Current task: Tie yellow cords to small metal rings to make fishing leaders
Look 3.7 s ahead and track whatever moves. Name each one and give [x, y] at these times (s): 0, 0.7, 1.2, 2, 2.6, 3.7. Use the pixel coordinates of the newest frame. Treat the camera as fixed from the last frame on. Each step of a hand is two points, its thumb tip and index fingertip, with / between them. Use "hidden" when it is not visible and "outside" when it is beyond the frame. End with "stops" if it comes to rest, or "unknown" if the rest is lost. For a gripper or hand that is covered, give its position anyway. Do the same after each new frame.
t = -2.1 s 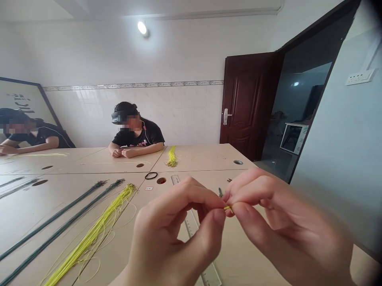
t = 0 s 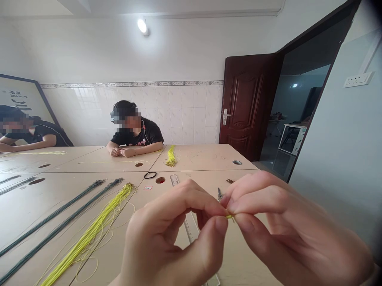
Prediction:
left hand: [213, 213]/[222, 229] [211, 215]/[224, 228] [208, 218]/[222, 230] [209, 215]/[227, 227] [209, 216]/[225, 227] [207, 218]/[224, 229]

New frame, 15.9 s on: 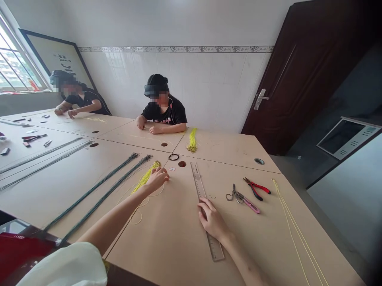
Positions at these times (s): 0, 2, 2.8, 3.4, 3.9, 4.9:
yellow cord with small metal ring: [165, 182] [230, 73] [219, 197] [220, 191] [240, 190] [242, 190]
left hand: [169, 177]/[170, 173] [239, 49]/[233, 63] [221, 183]/[222, 188] [223, 184]/[224, 190] [234, 185]/[236, 191] [240, 188]/[240, 199]
right hand: [197, 212]/[196, 205] [198, 212]/[197, 205] [207, 203]/[205, 202] [241, 192]/[238, 184] [244, 191]/[240, 192] [247, 186]/[244, 187]

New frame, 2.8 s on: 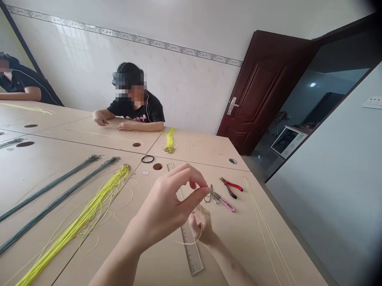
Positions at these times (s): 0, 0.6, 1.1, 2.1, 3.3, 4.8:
yellow cord with small metal ring: [201, 208] [202, 201] [223, 196] [226, 196] [221, 188] [142, 177]
left hand: [202, 190]/[204, 196] [205, 191]/[206, 199] [216, 191]/[219, 198] [224, 195]/[224, 207] [216, 195]/[225, 201] [131, 179]/[142, 192]
right hand: [186, 213]/[183, 212] [225, 199]/[222, 190] [227, 197]/[224, 199] [230, 191]/[228, 192] [226, 191]/[223, 192] [184, 264]/[179, 240]

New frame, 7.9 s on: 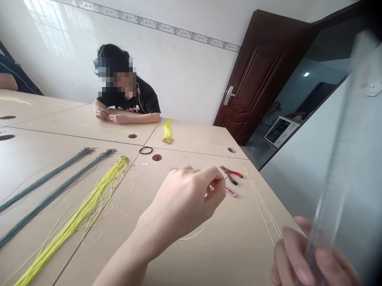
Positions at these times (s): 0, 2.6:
yellow cord with small metal ring: [200, 229] [226, 166]
left hand: [213, 181]/[217, 188] [221, 170]/[225, 174]

